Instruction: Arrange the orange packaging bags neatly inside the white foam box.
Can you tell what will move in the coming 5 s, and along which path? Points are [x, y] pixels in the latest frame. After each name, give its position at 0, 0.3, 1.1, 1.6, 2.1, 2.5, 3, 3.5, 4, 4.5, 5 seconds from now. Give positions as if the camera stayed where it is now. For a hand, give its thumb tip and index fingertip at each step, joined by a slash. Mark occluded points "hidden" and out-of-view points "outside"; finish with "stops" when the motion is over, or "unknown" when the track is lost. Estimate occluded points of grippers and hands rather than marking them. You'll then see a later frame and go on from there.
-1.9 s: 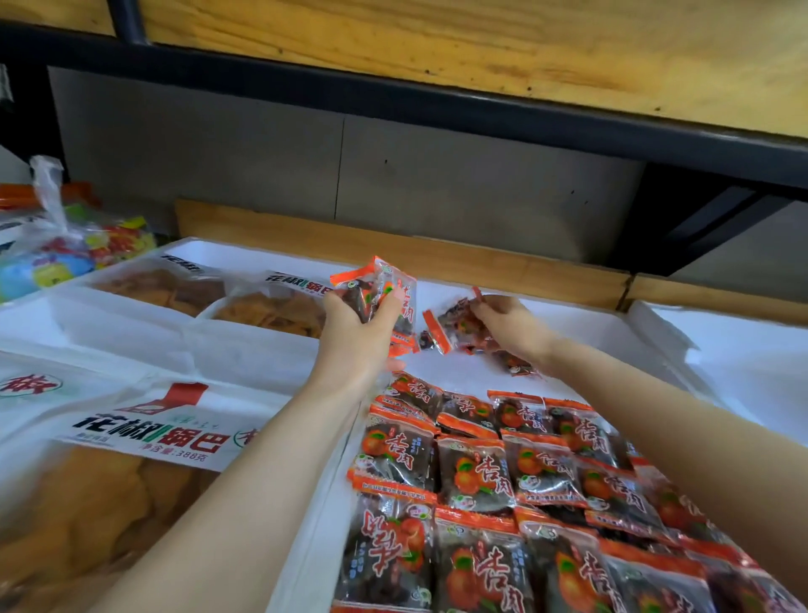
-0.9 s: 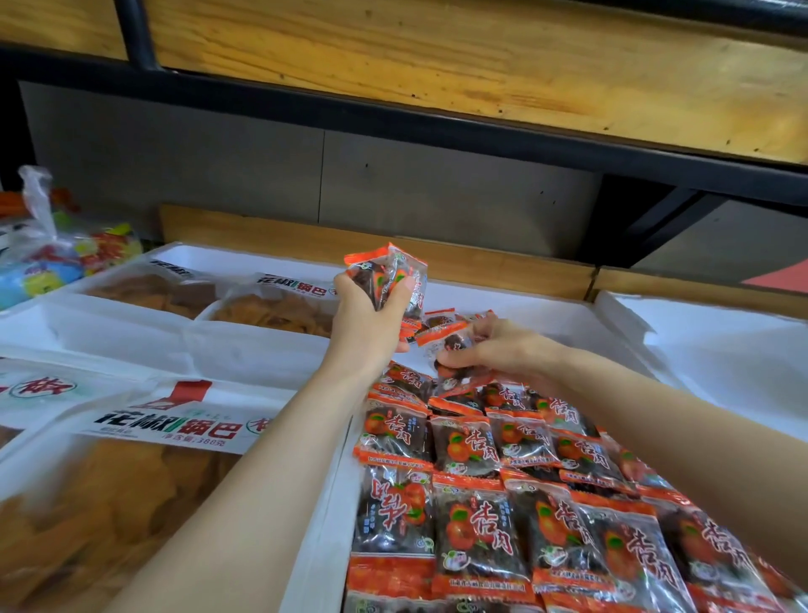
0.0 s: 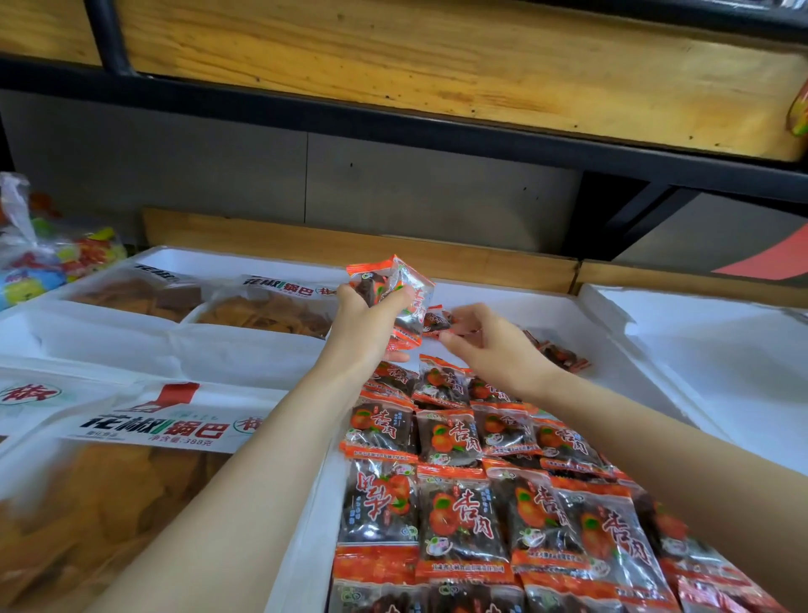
bunch of orange snack packets: [391, 296] [423, 302] [310, 340] [323, 398] [354, 427] [293, 399] [315, 423] [393, 437] [616, 484] outside outside
orange apricot snack packet: hidden [461, 334] [384, 600] outside outside stops
orange apricot snack packet: hidden hidden hidden hidden [412, 450] [405, 418] [391, 473] [384, 471] [377, 470] stops
orange apricot snack packet: hidden hidden hidden hidden hidden hidden hidden [439, 436] [672, 528] outside outside
left hand: [414, 283]/[381, 285] [476, 308]/[436, 296] [308, 299]/[304, 304] [327, 364]/[326, 386] [418, 428]/[384, 403] [309, 385]/[299, 345] [328, 418]/[299, 403] [434, 426]/[426, 382] [711, 485]/[713, 461] outside outside
right hand: [438, 331]/[450, 309] [449, 339]/[452, 326] [366, 542]/[389, 524] outside/[339, 545] [389, 496]/[400, 391] [408, 392]/[412, 387] [381, 448]/[374, 436] [452, 425]/[459, 440] [687, 565]/[697, 535] [653, 594]/[668, 581] outside/[616, 607]

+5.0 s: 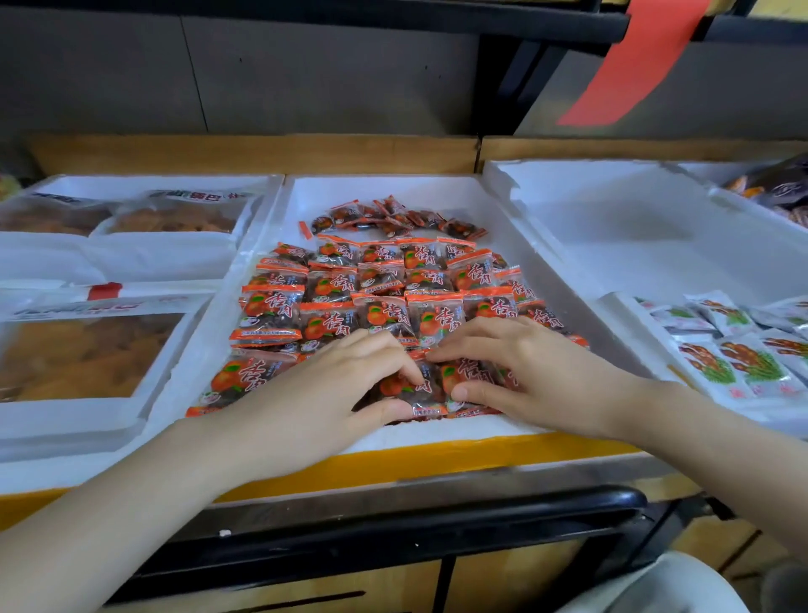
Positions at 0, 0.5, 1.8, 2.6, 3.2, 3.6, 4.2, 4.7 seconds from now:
bunch of orange snack packets: hidden hidden [404, 186] [340, 165] [301, 177] [272, 187] [223, 200] [211, 178]
orange apricot snack packet: hidden hidden hidden [412, 211] [384, 220] [304, 168] [237, 189] [213, 170]
left hand: [421, 402]/[432, 383] [416, 240]/[427, 238] [406, 197]/[397, 195] [341, 155]/[347, 161] [305, 163]/[305, 167] [276, 162]/[289, 179] [250, 180]/[248, 179] [231, 160]/[225, 162]
right hand: [446, 389]/[421, 353] [460, 218]/[454, 210] [466, 191]/[459, 201] [389, 172]/[376, 163] [373, 229]/[379, 225] [301, 158]/[307, 171] [258, 155]/[254, 166] [332, 234]/[329, 212]

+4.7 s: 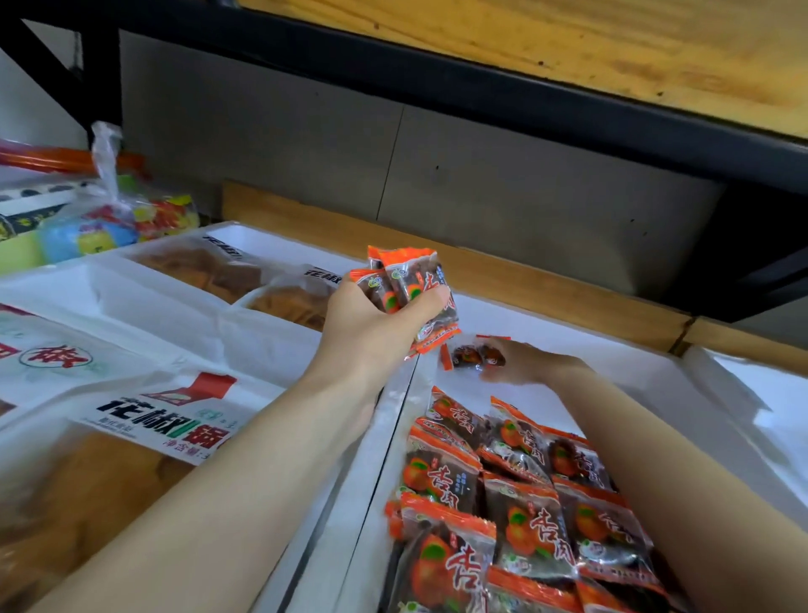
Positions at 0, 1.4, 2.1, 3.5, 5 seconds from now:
bunch of orange snack packets: [404, 297] [475, 361] [466, 371] [424, 317] [472, 390]
orange apricot snack packet: [424, 298] [499, 366] [512, 438] [454, 458] [471, 490]
orange apricot snack packet: [472, 356] [585, 447] [593, 466] stops
left hand: [441, 287]/[427, 282] [522, 366]/[500, 361] [549, 378]/[497, 362] [455, 309]/[426, 288] [511, 362]/[510, 367]
right hand: [477, 373]/[477, 342] [564, 402]/[562, 407] [522, 394]/[509, 379] [443, 411]/[434, 415] [606, 385]/[587, 392]

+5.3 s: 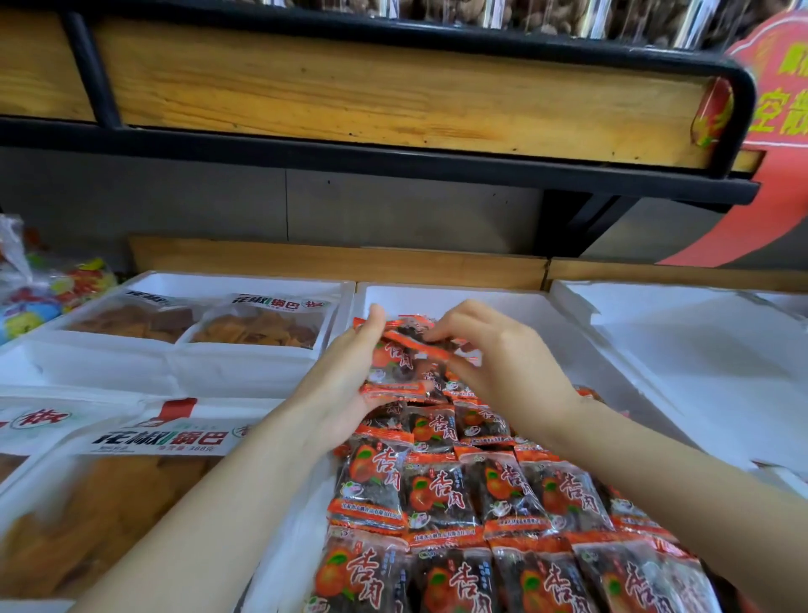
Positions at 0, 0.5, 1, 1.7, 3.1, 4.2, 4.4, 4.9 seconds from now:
bunch of orange snack packets: [390, 359] [390, 345] [390, 354] [389, 358] [502, 483] hidden hidden hidden
orange apricot snack packet: [427, 354] [448, 351] [448, 369] [438, 478] hidden hidden hidden hidden
bunch of orange snack packets: hidden hidden hidden hidden [453, 346] [436, 332] [445, 332] [439, 353]
orange apricot snack packet: hidden hidden hidden hidden [535, 356] [500, 339] [499, 341] [515, 345]
left hand: [392, 307]/[419, 333] [431, 355]/[414, 333] [434, 351]/[410, 332] [394, 329]/[397, 331] [529, 498]/[527, 454] [451, 336]/[449, 311] [450, 345]/[444, 325] [446, 366]/[449, 353]
right hand: [433, 359]/[423, 339] [449, 331]/[449, 312] [452, 366]/[453, 347] [425, 435]/[441, 437] [564, 479]/[532, 448] [494, 353]/[489, 328] [495, 360]/[489, 334] [514, 340]/[509, 333]

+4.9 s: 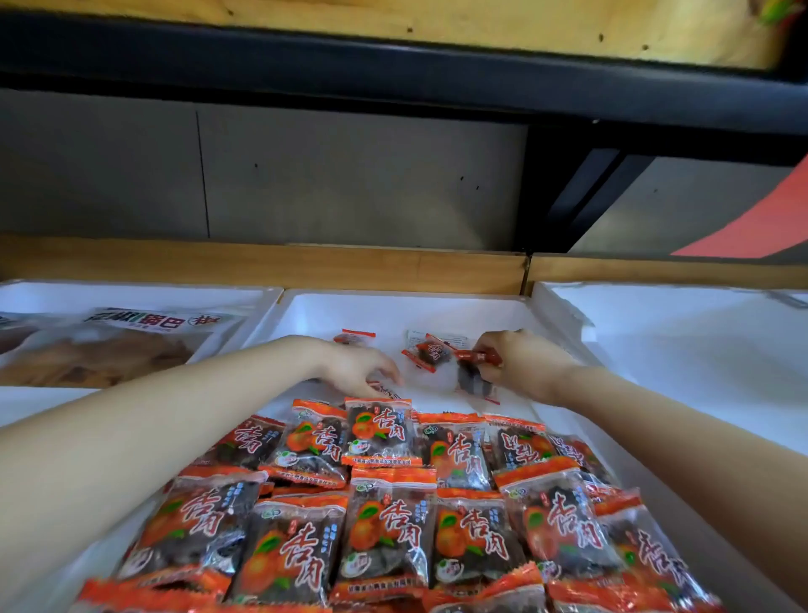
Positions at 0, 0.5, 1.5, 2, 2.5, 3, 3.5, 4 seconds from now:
bunch of orange snack packets: [376, 383] [348, 357] [204, 302] [205, 316] [199, 341] [181, 313] [187, 319] [207, 344]
orange apricot snack packet: [476, 373] [434, 314] [210, 302] [211, 316] hidden hidden hidden hidden
orange apricot snack packet: [429, 353] [429, 353] [387, 376] [368, 387] [319, 293] [226, 307] [237, 318] [251, 339]
orange apricot snack packet: hidden hidden [281, 367] [281, 367] [281, 367] [281, 367] [313, 367] [290, 303]
left hand: [388, 400]/[397, 380] [369, 349]/[352, 340] [232, 280]/[233, 269] [229, 290]/[232, 284] [207, 305]/[204, 311] [214, 289]/[193, 288] [231, 304]/[203, 287] [245, 328]/[226, 314]
right hand: [476, 365]/[472, 353] [438, 299]/[432, 287] [355, 397]/[318, 395] [359, 407]/[335, 400] [299, 283]/[311, 277] [259, 284]/[252, 286] [307, 384]/[310, 364] [291, 299]/[298, 312]

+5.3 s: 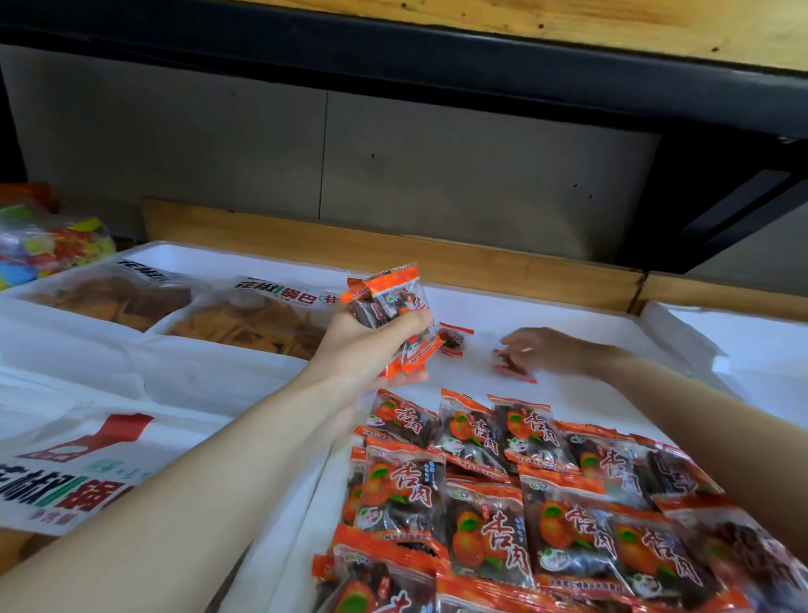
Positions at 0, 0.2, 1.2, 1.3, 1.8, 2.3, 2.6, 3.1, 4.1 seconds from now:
bunch of orange snack packets: [391, 321] [396, 325] [390, 323] [387, 317] [359, 292] [350, 289] [355, 290] [421, 258] [605, 378]
orange apricot snack packet: [514, 364] [486, 374] [433, 331] [426, 327] [406, 303] [397, 299] [403, 301] [503, 271] outside
orange apricot snack packet: [452, 340] [452, 340] [452, 340] [452, 340] [452, 340] [437, 369] [442, 340] [629, 387] hidden
left hand: [431, 313]/[425, 306] [434, 316]/[429, 310] [442, 302]/[435, 305] [453, 313]/[429, 298] [408, 290]/[371, 264] [406, 287]/[366, 264] [410, 284]/[371, 264] [487, 256]/[447, 231] [766, 427]/[647, 357]
right hand: [508, 363]/[504, 353] [488, 379]/[481, 353] [426, 311]/[426, 301] [422, 306]/[420, 296] [451, 331]/[446, 321] [433, 383]/[450, 360] [436, 337]/[450, 341] [581, 346]/[577, 364] outside

